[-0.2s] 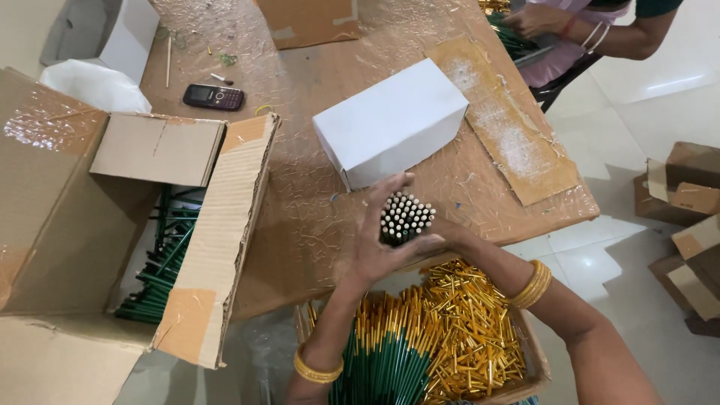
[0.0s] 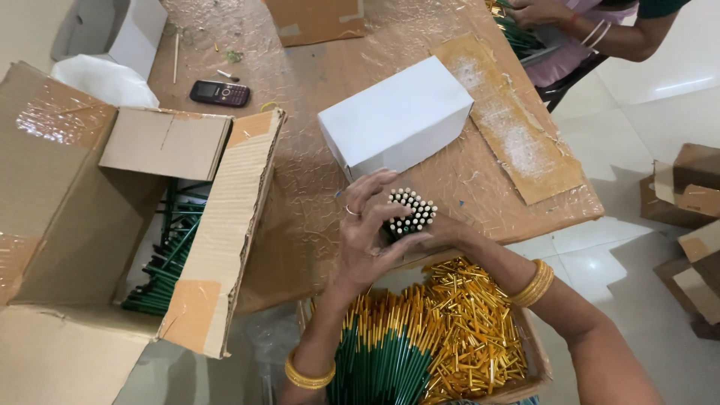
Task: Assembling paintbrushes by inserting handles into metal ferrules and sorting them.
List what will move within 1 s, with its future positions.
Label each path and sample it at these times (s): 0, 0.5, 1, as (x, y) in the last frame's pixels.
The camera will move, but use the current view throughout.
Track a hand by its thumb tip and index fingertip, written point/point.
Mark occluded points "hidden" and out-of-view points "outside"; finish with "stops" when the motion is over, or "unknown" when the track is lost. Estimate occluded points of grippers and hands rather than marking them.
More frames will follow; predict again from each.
left hand: (428, 237)/(407, 208) (406, 237)/(396, 221) (399, 240)/(389, 228)

